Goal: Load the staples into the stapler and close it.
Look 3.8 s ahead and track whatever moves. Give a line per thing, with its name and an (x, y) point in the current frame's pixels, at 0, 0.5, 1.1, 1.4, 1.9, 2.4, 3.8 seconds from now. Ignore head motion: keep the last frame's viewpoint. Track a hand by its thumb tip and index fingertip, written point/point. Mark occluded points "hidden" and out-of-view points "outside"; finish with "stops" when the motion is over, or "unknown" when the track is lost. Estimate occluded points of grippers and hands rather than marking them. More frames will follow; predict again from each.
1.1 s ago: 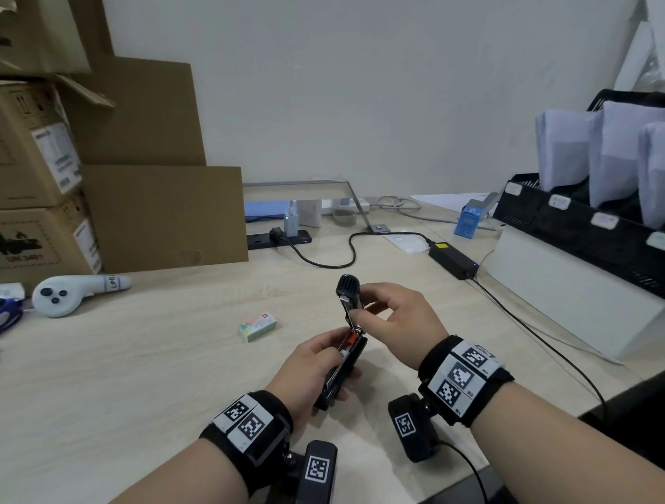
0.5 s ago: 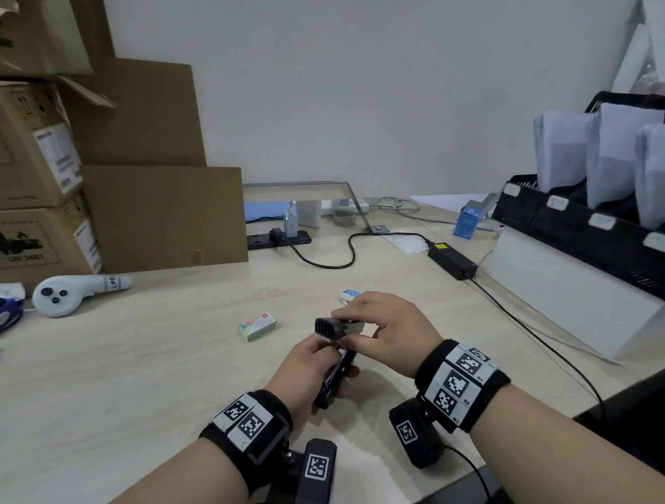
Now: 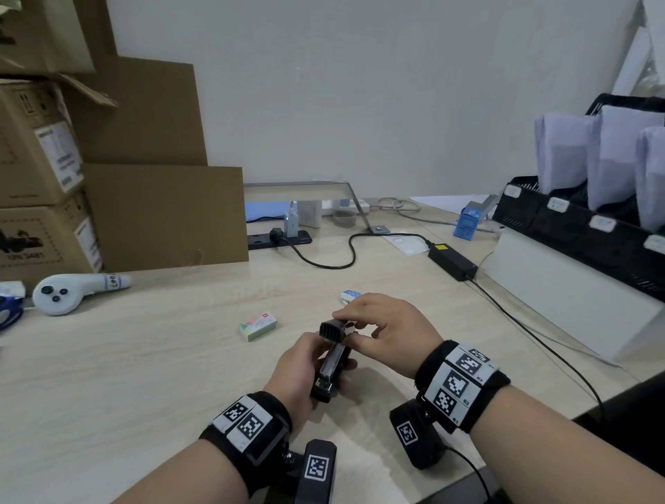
black stapler: (331, 366) (331, 369) (336, 371) (333, 358) (315, 323) (330, 303) (371, 293)
left hand: (329, 332)/(352, 339) (335, 336)/(332, 311) (344, 367)/(346, 324) (346, 352)/(341, 321) (329, 321)/(325, 313) (341, 292)/(329, 293) (347, 308)/(330, 293)
right hand: (344, 334)/(333, 318) (349, 353)/(325, 337) (361, 352)/(327, 347) (358, 342)/(334, 328) (365, 305)/(362, 284) (357, 307)/(347, 290) (370, 317)/(366, 304)

